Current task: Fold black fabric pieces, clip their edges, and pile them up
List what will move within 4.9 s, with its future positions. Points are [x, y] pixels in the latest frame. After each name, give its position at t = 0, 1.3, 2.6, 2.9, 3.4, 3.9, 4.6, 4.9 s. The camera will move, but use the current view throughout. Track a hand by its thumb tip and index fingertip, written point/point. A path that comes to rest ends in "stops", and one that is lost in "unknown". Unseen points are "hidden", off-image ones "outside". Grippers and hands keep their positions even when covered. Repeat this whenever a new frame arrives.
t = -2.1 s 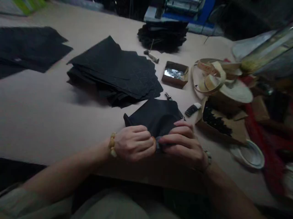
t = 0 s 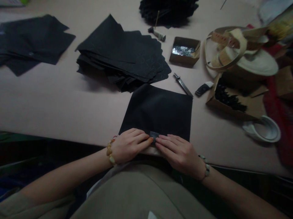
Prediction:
black fabric piece: [157, 116] [161, 99] [164, 100] [164, 99] [165, 100] [165, 100] [165, 98] [164, 97]
left hand: [146, 144]/[153, 139] [162, 93]/[159, 93] [166, 98]/[163, 100] [167, 99]/[164, 102] [166, 98]/[164, 102] [169, 100]/[167, 105] [168, 102]/[168, 106] [166, 103]/[168, 107]
right hand: [163, 150]/[156, 146] [161, 136]/[155, 133] [171, 107]/[170, 104] [169, 110]/[171, 107] [172, 108]/[173, 105] [171, 109]/[175, 105] [172, 108]/[176, 105] [171, 107]/[176, 105]

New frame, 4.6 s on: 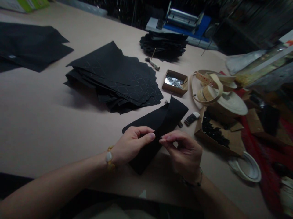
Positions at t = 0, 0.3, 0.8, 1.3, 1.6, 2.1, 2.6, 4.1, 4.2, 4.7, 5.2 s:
black fabric piece: [155, 129] [154, 128] [151, 126] [162, 127] [162, 128] [161, 135] [152, 134] [151, 133] [152, 133] [152, 132] [149, 135]
small metal clip: hidden hidden hidden [162, 147] [161, 151] [160, 157] [154, 161] [156, 156] [156, 156] [156, 155] [155, 158]
left hand: [158, 135]/[157, 137] [156, 136]/[158, 138] [158, 144]/[161, 141] [154, 152]/[160, 149] [155, 156]/[158, 153] [154, 161]/[158, 157] [150, 163]/[145, 161] [153, 161]/[154, 158] [152, 161]/[154, 157] [150, 160]/[151, 157] [151, 156]/[146, 155]
right hand: [161, 141]/[166, 141] [161, 140]/[166, 139] [161, 142]/[185, 119] [173, 154]/[165, 156] [172, 157]/[166, 159] [171, 167]/[165, 165] [165, 165]/[158, 167] [166, 164]/[160, 166] [167, 165]/[161, 165] [167, 162]/[162, 164] [166, 165]/[162, 166]

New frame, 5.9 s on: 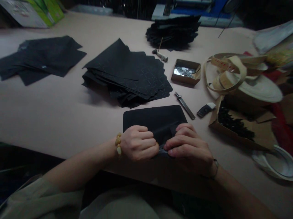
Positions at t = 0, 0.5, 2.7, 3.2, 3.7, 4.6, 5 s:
black fabric piece: [157, 124] [153, 125] [43, 59] stops
black fabric piece: hidden hidden [126, 56] hidden [137, 119] [136, 128] [137, 127]
small metal clip: [163, 149] [148, 154] hidden hidden hidden hidden hidden
left hand: [160, 150]/[152, 149] [140, 159]/[145, 156] [95, 38]/[92, 35] unknown
right hand: [172, 152]/[171, 156] [157, 162]/[157, 164] unknown

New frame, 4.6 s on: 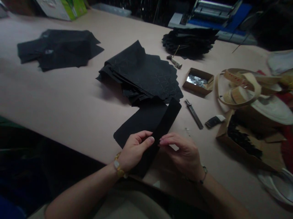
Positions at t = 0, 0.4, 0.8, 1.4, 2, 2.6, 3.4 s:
black fabric piece: [146, 129] [147, 129] [148, 129] [146, 129] [154, 132] [154, 131] [135, 127]
small metal clip: hidden hidden hidden [162, 142] [160, 159] [160, 154] hidden
left hand: [157, 137]/[156, 137] [157, 137]/[159, 139] [157, 140]/[159, 139] [156, 148]/[161, 145] [154, 166]/[161, 164] [151, 160]/[158, 156] [123, 106]/[113, 112]
right hand: [162, 144]/[161, 145] [162, 143]/[163, 143] [160, 144]/[163, 141] [163, 144]/[173, 126] [169, 162]/[165, 168] [171, 157]/[165, 162] [173, 135]/[177, 119]

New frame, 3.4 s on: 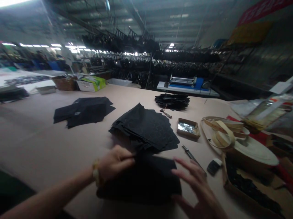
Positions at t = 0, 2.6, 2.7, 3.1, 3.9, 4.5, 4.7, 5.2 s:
black fabric piece: [142, 179] [98, 106] stops
black fabric piece with stitch marks: hidden [148, 123] [149, 124] [149, 119] [182, 187] [181, 184] stops
left hand: [133, 159]/[125, 165] [136, 118]/[133, 115] [136, 119]/[134, 116] [141, 123]/[140, 120] [176, 175]/[176, 171] [176, 181]/[174, 177] [177, 179]/[174, 179] [177, 179]/[175, 181]

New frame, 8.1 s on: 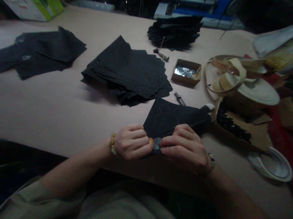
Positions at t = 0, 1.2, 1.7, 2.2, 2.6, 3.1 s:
black fabric piece with stitch marks: [170, 123] [135, 128] [138, 135] [138, 136] [132, 131] [143, 127]
small metal clip: [157, 145] [135, 162] [134, 169] [133, 164] hidden hidden
left hand: [152, 146]/[151, 145] [131, 167]/[134, 163] [126, 179]/[132, 169] [131, 173]/[135, 165] [127, 157]/[125, 149] [132, 144]/[134, 142]
right hand: [166, 150]/[164, 152] [139, 168]/[137, 167] [142, 186]/[133, 177] [134, 177]/[134, 169] [133, 148]/[135, 144] [143, 138]/[147, 132]

